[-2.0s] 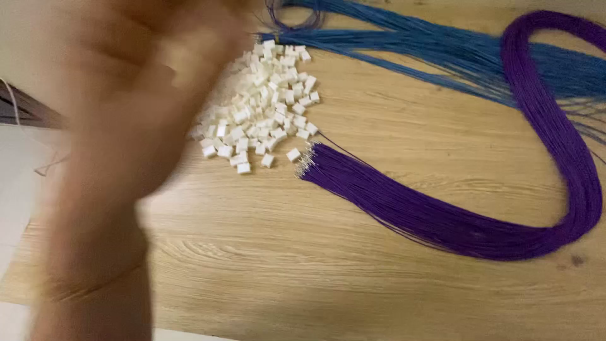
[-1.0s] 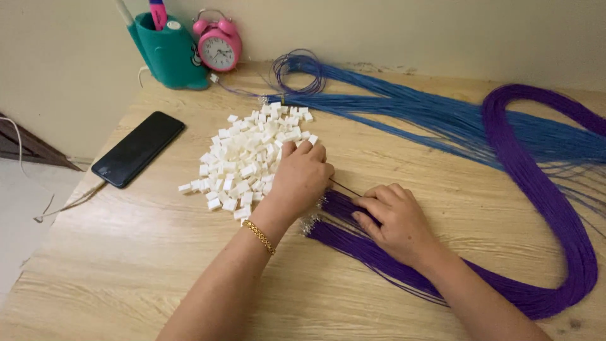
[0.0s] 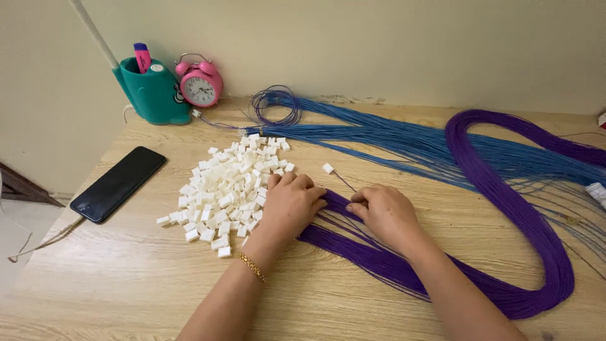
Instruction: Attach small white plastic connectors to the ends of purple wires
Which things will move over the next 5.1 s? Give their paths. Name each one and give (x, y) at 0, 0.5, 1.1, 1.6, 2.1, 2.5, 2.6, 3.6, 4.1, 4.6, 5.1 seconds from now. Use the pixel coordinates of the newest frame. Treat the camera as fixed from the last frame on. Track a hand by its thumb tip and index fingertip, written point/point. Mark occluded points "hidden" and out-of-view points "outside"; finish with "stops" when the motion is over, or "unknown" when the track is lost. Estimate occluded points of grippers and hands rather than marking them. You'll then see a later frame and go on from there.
left hand: (326, 201)/(321, 195) (322, 204)/(318, 199) (322, 175)/(315, 163) (331, 176)/(331, 174) (336, 178)/(333, 177) (334, 178)/(333, 180) (332, 177)/(333, 180) (330, 176)/(333, 176) (329, 177)/(334, 177) (331, 177)/(335, 177) (296, 168)/(290, 162)
right hand: (350, 206)/(353, 201) (344, 202)/(350, 204) (361, 182)/(354, 181) (349, 187)/(347, 188) (344, 193)/(344, 190) (349, 182)/(346, 188) (351, 181)/(348, 185) stops

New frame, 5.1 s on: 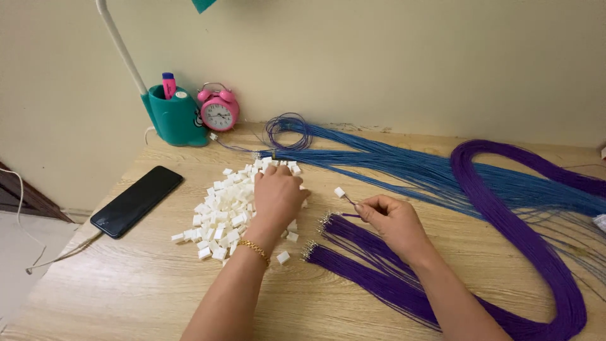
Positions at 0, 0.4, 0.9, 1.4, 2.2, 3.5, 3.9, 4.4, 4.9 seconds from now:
white plastic connector: hidden hidden hidden (330, 193) (335, 196) (341, 199) (344, 203) stops
left hand: (306, 192)/(301, 185) (304, 188)/(300, 183) (303, 187)/(301, 186) (324, 189)/(333, 183) (331, 192)/(336, 184) (337, 199)/(337, 192) (340, 201)/(341, 195) stops

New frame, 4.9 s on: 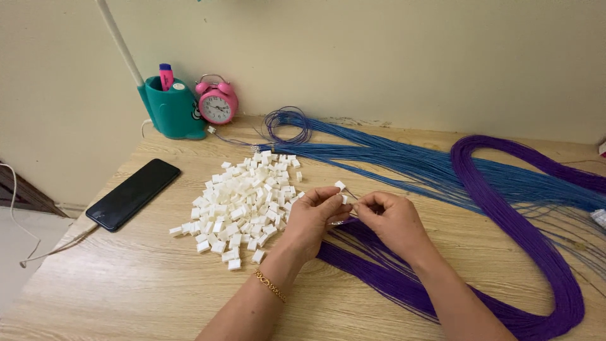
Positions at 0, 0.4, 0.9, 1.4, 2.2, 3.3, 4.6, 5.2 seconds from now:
white plastic connector: (340, 185) (340, 185) (341, 185) (341, 184) (356, 177) (361, 187) (354, 188) (356, 187)
white plastic connector: (344, 199) (343, 199) (343, 200) (346, 199) (340, 185) stops
left hand: (342, 197)/(340, 192) (340, 197)/(338, 192) (341, 199)/(339, 192) (344, 197)/(343, 190) (331, 196)/(335, 182) (342, 284)/(331, 271) (327, 197)/(333, 189) (322, 198)/(332, 190)
right hand: (356, 207)/(357, 208) (355, 205)/(355, 207) (352, 206)/(354, 208) (354, 204)/(352, 201) (363, 199)/(362, 196) (348, 211)/(355, 207) stops

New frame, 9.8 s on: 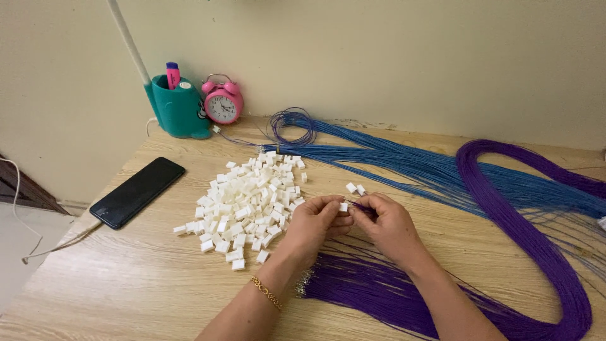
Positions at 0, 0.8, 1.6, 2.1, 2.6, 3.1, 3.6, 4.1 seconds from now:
left hand: (337, 203)/(343, 200) (338, 202)/(341, 198) (307, 201)/(310, 197) (298, 236)/(305, 225) (323, 208)/(326, 195) (339, 207)/(342, 205) (339, 206)/(344, 200) (332, 207)/(337, 195)

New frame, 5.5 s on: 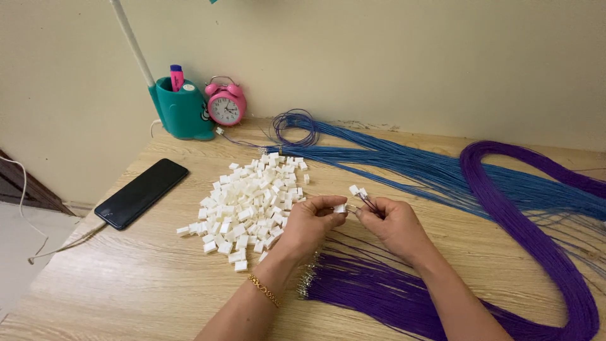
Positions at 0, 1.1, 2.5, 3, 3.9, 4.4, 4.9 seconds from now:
left hand: (348, 221)/(345, 202) (344, 216)/(342, 194) (300, 261)/(289, 241) (312, 228)/(304, 223) (332, 203)/(339, 195) stops
right hand: (362, 219)/(361, 218) (357, 221)/(358, 220) (365, 198)/(364, 194) (364, 204)/(364, 200) (356, 208)/(355, 212) stops

